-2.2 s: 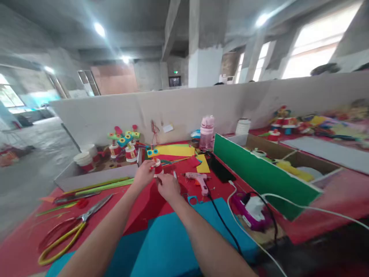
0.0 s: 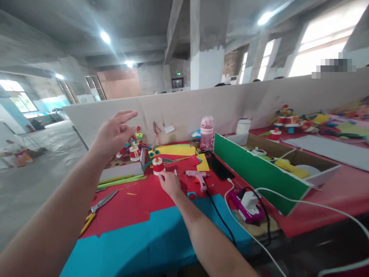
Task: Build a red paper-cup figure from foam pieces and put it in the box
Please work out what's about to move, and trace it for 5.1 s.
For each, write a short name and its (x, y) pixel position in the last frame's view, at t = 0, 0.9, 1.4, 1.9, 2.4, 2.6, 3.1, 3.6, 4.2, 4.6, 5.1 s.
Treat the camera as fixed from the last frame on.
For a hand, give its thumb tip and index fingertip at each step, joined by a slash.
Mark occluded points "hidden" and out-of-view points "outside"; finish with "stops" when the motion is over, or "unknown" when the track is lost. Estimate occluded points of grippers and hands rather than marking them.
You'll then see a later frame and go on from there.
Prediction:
left hand: (138, 128)/(140, 114) (135, 204)/(143, 200) (141, 150)/(140, 143) (146, 155)/(148, 147) (152, 158)/(154, 152) stops
right hand: (160, 175)/(160, 177) (162, 171)/(162, 177) (166, 153)/(164, 153) (159, 148)/(160, 152) (159, 155)/(162, 156) (159, 155)/(162, 156) (151, 148)/(153, 149) (154, 151)/(158, 149) stops

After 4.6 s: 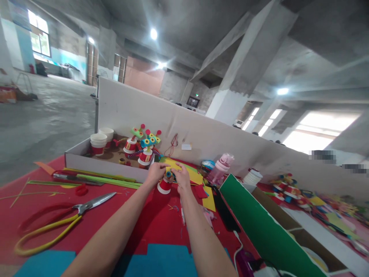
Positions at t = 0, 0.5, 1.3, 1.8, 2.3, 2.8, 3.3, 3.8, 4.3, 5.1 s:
small yellow foam roll: (122, 161) (122, 161) (122, 161) (122, 161) (122, 161) (122, 158) (125, 154) (161, 192) (155, 194) (158, 193)
left hand: (165, 169)/(170, 166) (165, 169)/(170, 166) (165, 167)/(168, 162) (160, 161)/(164, 156) (123, 141)/(122, 142) (125, 160)/(126, 158) (120, 154)/(119, 154) (154, 194)/(155, 194) (151, 197)/(151, 199) (134, 189)/(138, 189)
right hand: (172, 169)/(175, 163) (172, 169)/(175, 164) (184, 163)/(178, 165) (191, 169)/(186, 170) (156, 198)/(152, 205) (152, 199)/(152, 212) (156, 195)/(150, 203) (163, 193)/(161, 189) (158, 195)/(157, 188) (158, 196)/(160, 189)

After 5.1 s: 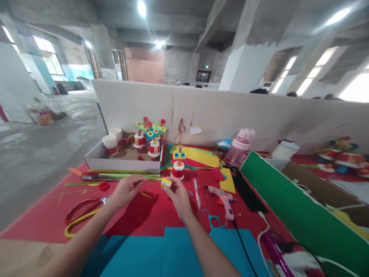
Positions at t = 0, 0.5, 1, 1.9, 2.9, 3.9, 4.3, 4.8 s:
small yellow foam roll: (166, 183) (166, 184) (169, 183) (186, 175) (183, 179) stops
yellow and red handled scissors: (103, 202) (104, 203) (105, 202) (158, 191) stops
left hand: (143, 182)/(147, 182) (89, 215)/(97, 205) (95, 216)/(99, 197) (150, 198)/(160, 185) (154, 198)/(162, 188) (153, 197)/(160, 187) (154, 196)/(160, 188) (154, 199)/(159, 193)
right hand: (166, 187)/(167, 179) (165, 187)/(167, 180) (169, 185)/(169, 180) (191, 174)/(189, 172) (186, 177)/(184, 173) (183, 178)/(180, 175) stops

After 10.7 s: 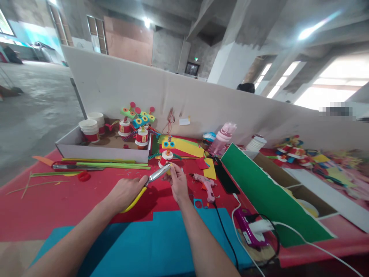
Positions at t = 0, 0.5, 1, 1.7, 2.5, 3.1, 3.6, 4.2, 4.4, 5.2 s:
left hand: (140, 187)/(143, 184) (141, 188)/(144, 185) (140, 187)/(142, 185) (140, 189)/(143, 187) (142, 188)/(144, 186) (141, 189)/(144, 187) (142, 183)/(146, 176) (142, 182)/(147, 171) (141, 183)/(147, 172) (142, 185)/(147, 178)
right hand: (171, 167)/(167, 164) (174, 166)/(170, 163) (172, 167)/(167, 164) (173, 167)/(169, 163) (171, 167)/(167, 164) (173, 167)/(169, 162) (171, 168)/(168, 162) (162, 172)/(161, 166) stops

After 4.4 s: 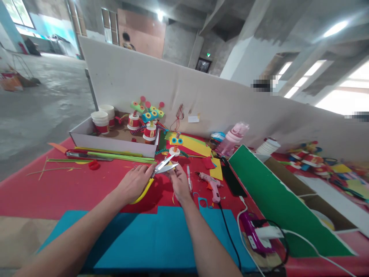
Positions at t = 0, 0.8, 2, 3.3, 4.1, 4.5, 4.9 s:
left hand: (148, 176)/(154, 166) (149, 178)/(153, 172) (148, 178)/(151, 174) (147, 180)/(149, 178) stops
right hand: (170, 167)/(168, 161) (171, 166)/(170, 162) (178, 164)/(176, 159) (177, 164)/(174, 160) (178, 164)/(175, 160) (178, 164)/(175, 160) (184, 160)/(174, 165)

